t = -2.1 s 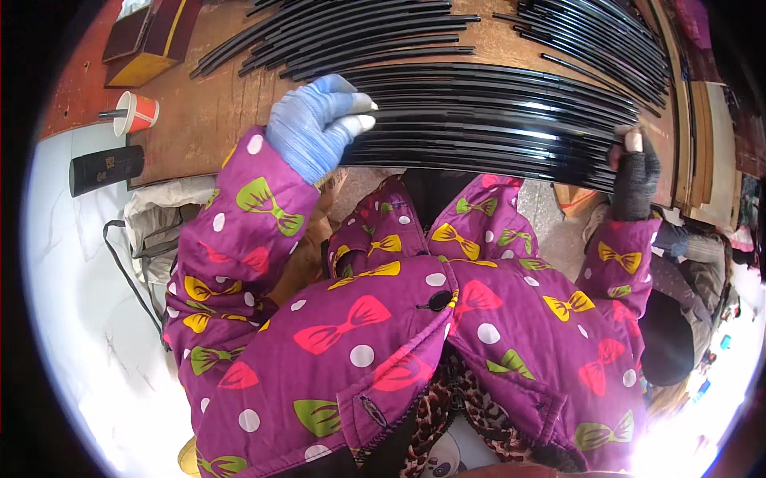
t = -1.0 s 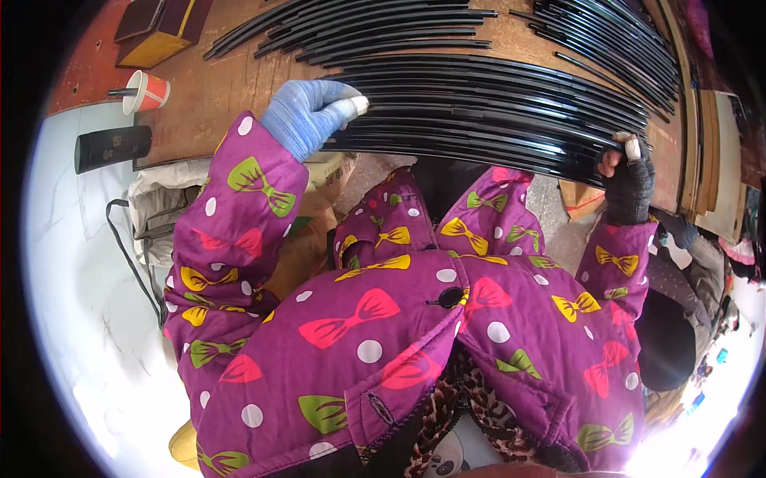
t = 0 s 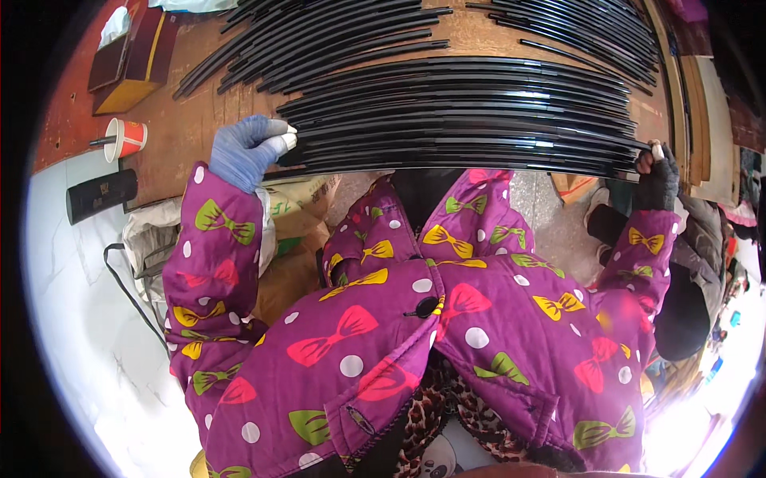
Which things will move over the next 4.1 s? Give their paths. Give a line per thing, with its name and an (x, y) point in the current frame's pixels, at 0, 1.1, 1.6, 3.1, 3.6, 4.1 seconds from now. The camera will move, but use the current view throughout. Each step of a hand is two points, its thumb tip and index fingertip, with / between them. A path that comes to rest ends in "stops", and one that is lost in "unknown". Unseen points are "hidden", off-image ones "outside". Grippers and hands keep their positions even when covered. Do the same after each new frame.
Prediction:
matte black tube: (365, 57) (377, 67) (382, 88) (428, 112) (404, 113) (410, 109)
thin glossy black rod: (582, 61) (542, 60) (526, 95) (516, 111) (528, 106) (528, 108)
left hand: (290, 141)/(288, 131) (330, 85)/(324, 66) (339, 104)/(342, 88) (349, 128)/(351, 111) (312, 132)/(312, 122) (307, 135)/(310, 119)
right hand: (658, 150)/(651, 139) (575, 83)/(570, 67) (551, 112)/(548, 96) (566, 116)/(547, 105) (608, 119)/(594, 107) (603, 119)/(590, 109)

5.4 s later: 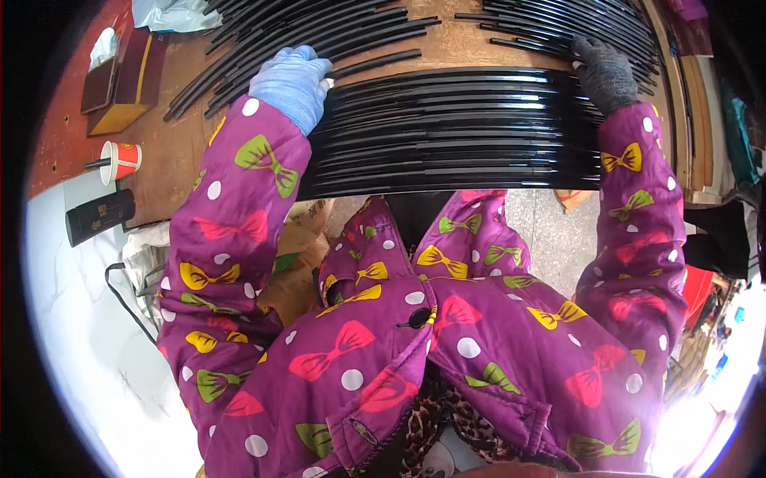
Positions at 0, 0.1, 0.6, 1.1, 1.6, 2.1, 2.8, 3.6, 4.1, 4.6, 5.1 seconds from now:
matte black tube: (353, 68) (353, 69) (356, 71) (367, 96) (376, 104) (368, 113) (367, 120) (374, 129) (358, 143) (405, 154) (385, 143)
thin glossy black rod: (553, 51) (561, 52) (525, 77) (524, 104) (532, 106) (523, 120) (521, 129) (520, 139) (541, 124) (480, 159) (530, 134)
left hand: (327, 84)/(322, 66) (325, 81)/(323, 65) (315, 92)/(314, 72) (321, 112)/(331, 96) (336, 133)/(337, 107) (326, 132)/(332, 116) (331, 142)/(329, 122) (335, 150)/(335, 130) (313, 164)/(315, 145) (367, 168)/(372, 150) (296, 163)/(297, 148)
right hand: (581, 59)/(577, 39) (583, 60)/(575, 40) (567, 103)/(560, 84) (565, 126)/(555, 108) (576, 131)/(567, 114) (565, 138)/(554, 122) (555, 150)/(550, 132) (552, 151)/(544, 137) (629, 131)/(616, 104) (493, 161)/(475, 149) (604, 143)/(586, 132)

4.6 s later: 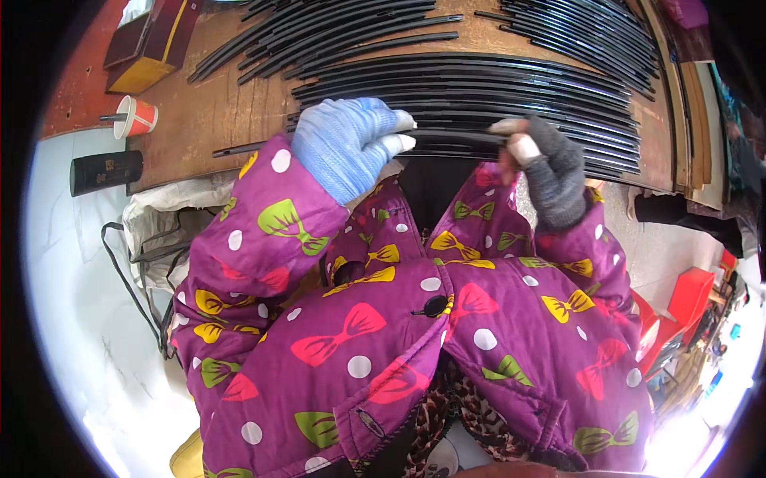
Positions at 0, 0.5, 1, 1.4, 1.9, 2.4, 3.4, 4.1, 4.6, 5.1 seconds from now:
matte black tube: (431, 134) (410, 126) (413, 121) (389, 112) (385, 100) hidden hidden hidden hidden hidden
thin glossy black rod: (505, 140) (547, 128) (541, 123) (556, 120) (565, 107) hidden hidden hidden hidden hidden
matte black tube: (371, 48) (371, 48) (371, 48) (371, 48) (371, 48) (375, 44) (394, 74) (393, 93) (385, 95) (375, 102)
thin glossy black rod: hidden hidden hidden hidden (568, 55) (573, 57) (539, 93) (541, 106) (535, 106) (532, 116)
left hand: (397, 140)/(403, 123) (322, 133)/(323, 121) (316, 136)/(320, 124) (290, 127)/(293, 116) (301, 109)/(298, 99) (335, 69)/(331, 60) (338, 97)/(341, 85) (347, 113)/(346, 91) (340, 116)/(341, 96) (339, 118)/(339, 99)
right hand: (518, 141)/(500, 131) (615, 139)/(598, 129) (592, 131)/(580, 124) (626, 137)/(620, 128) (634, 115)/(631, 121) (587, 68)/(588, 59) (556, 107)/(555, 90) (557, 118)/(555, 101) (556, 122)/(549, 106) (548, 131)/(541, 115)

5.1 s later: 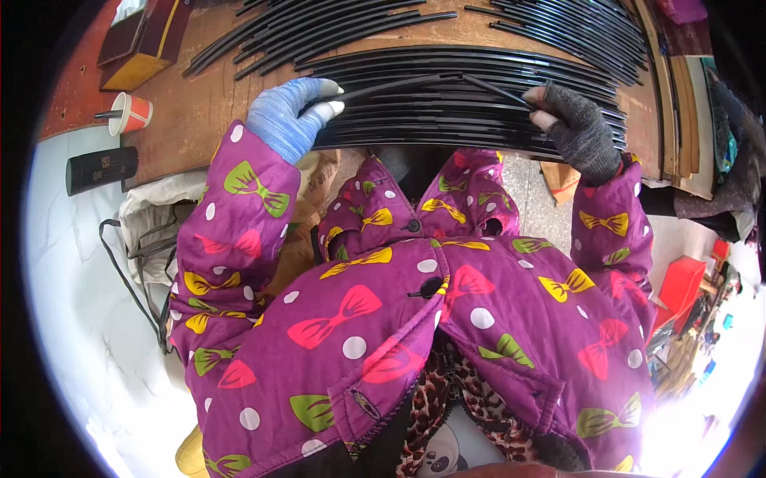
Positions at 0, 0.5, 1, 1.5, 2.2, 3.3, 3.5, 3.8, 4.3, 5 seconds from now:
matte black tube: (371, 90) (377, 94) (387, 90) (394, 93) (412, 97) (394, 102) (377, 100) (384, 98) hidden hidden
thin glossy black rod: (522, 102) (516, 99) (556, 94) (542, 92) (533, 98) (564, 112) (575, 117) (570, 111) hidden hidden
matte black tube: (373, 29) (373, 29) (373, 29) (373, 29) (373, 29) (373, 29) (373, 29) (373, 29) (373, 29) (388, 40)
thin glossy black rod: hidden hidden hidden hidden hidden hidden hidden hidden (559, 44) (542, 38)
left hand: (333, 105)/(332, 87) (337, 110)/(336, 91) (332, 110)/(335, 94) (330, 110)/(329, 95) (327, 108)/(325, 95) (302, 114)/(303, 103) (287, 116)/(289, 106) (301, 110)/(299, 100) (344, 57)/(338, 48) (335, 58)/(335, 42)
right hand: (537, 117)/(531, 101) (533, 109)/(528, 96) (640, 99)/(638, 90) (606, 101)/(594, 91) (586, 104)/(572, 95) (639, 128)/(634, 122) (654, 139)/(649, 133) (646, 128)/(640, 127) (573, 51)/(575, 49) (578, 59)/(572, 44)

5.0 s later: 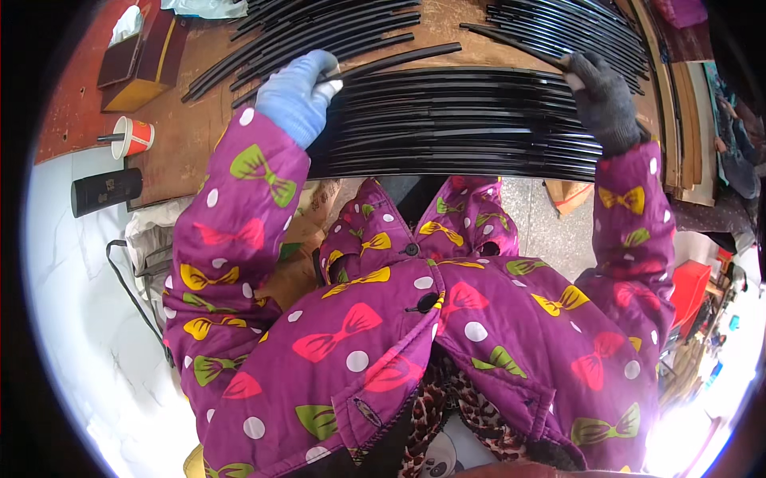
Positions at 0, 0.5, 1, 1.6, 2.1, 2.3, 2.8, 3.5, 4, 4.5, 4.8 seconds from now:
matte black tube: (381, 63) (381, 86) (383, 102) (380, 100) (426, 111) (394, 103) (400, 116) (422, 126) (399, 116) (399, 123) (404, 123)
thin glossy black rod: (535, 54) (536, 97) (537, 108) (532, 107) (520, 117) (536, 101) (541, 116) (533, 120) (527, 115) (528, 121) (533, 122)
left hand: (330, 83)/(329, 66) (330, 111)/(330, 97) (336, 125)/(335, 106) (334, 121)/(330, 104) (368, 120)/(374, 102) (333, 124)/(334, 105) (335, 134)/(337, 116) (342, 147)/(345, 130) (325, 134)/(323, 119) (320, 142)/(321, 130) (328, 136)/(327, 124)
right hand: (571, 73)/(565, 59) (564, 117)/(558, 102) (566, 125)/(559, 111) (558, 126)/(552, 110) (526, 123)/(518, 111) (593, 84)/(591, 65) (610, 121)/(595, 113) (585, 121)/(568, 110) (594, 127)/(579, 115) (591, 129)/(581, 122) (595, 132)/(584, 124)

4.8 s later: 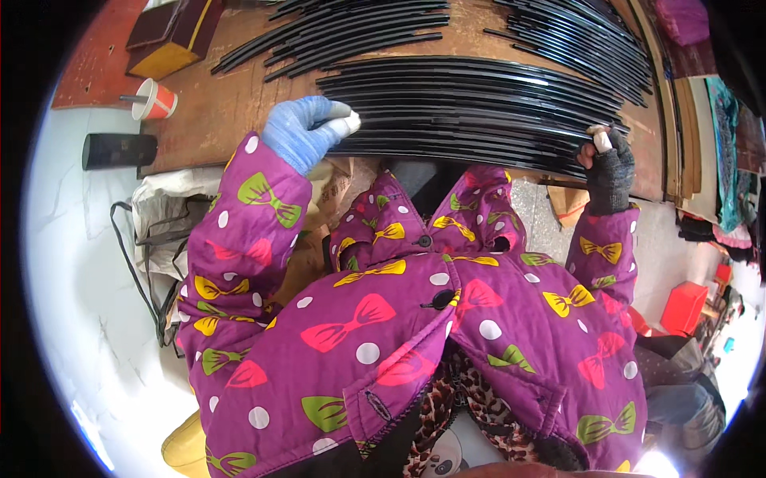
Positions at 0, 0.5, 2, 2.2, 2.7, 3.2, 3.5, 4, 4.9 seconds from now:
matte black tube: (425, 118) (420, 120) (396, 131) (393, 133) (404, 126) (405, 117) (403, 113) hidden hidden
thin glossy black rod: (545, 127) (551, 128) (549, 130) (546, 130) (581, 131) (575, 131) (561, 128) hidden hidden
matte black tube: (363, 48) (363, 48) (363, 48) (363, 48) (363, 48) (363, 48) (363, 48) (365, 55) (384, 66)
thin glossy black rod: hidden hidden hidden hidden hidden hidden hidden (573, 68) (551, 73)
left hand: (351, 125)/(350, 114) (340, 129)/(343, 118) (333, 140)/(335, 140) (332, 136)/(335, 134) (293, 143)/(295, 141) (294, 129)/(297, 125) (314, 119)/(311, 113) (352, 61)/(350, 48) (355, 74)/(355, 59)
right hand: (603, 137)/(593, 130) (603, 141)/(596, 134) (619, 138)/(610, 128) (621, 136)/(612, 130) (655, 145)/(644, 141) (647, 148)/(640, 141) (636, 143)/(633, 143) (581, 69)/(584, 62) (579, 94)/(575, 78)

